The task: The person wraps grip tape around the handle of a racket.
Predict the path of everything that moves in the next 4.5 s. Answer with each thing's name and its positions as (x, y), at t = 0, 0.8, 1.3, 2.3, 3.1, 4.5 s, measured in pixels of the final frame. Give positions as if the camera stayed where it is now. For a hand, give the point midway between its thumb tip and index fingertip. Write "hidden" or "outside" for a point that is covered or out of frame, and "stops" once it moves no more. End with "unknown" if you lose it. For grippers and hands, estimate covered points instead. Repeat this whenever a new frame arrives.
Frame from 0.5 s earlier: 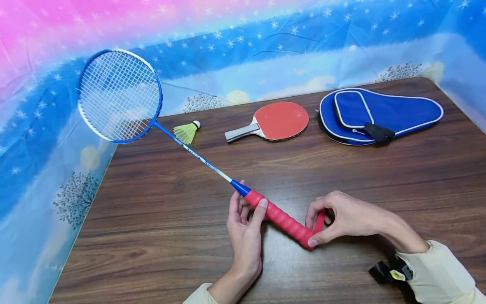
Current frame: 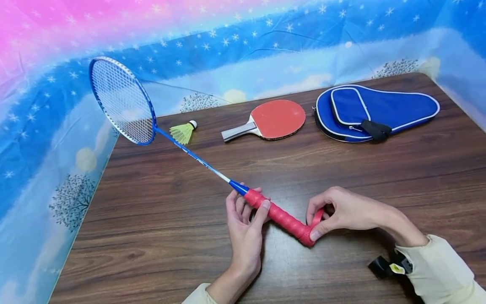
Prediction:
blue and white badminton racket: (194, 156) (185, 163) (186, 161) (190, 158) (191, 161) hidden

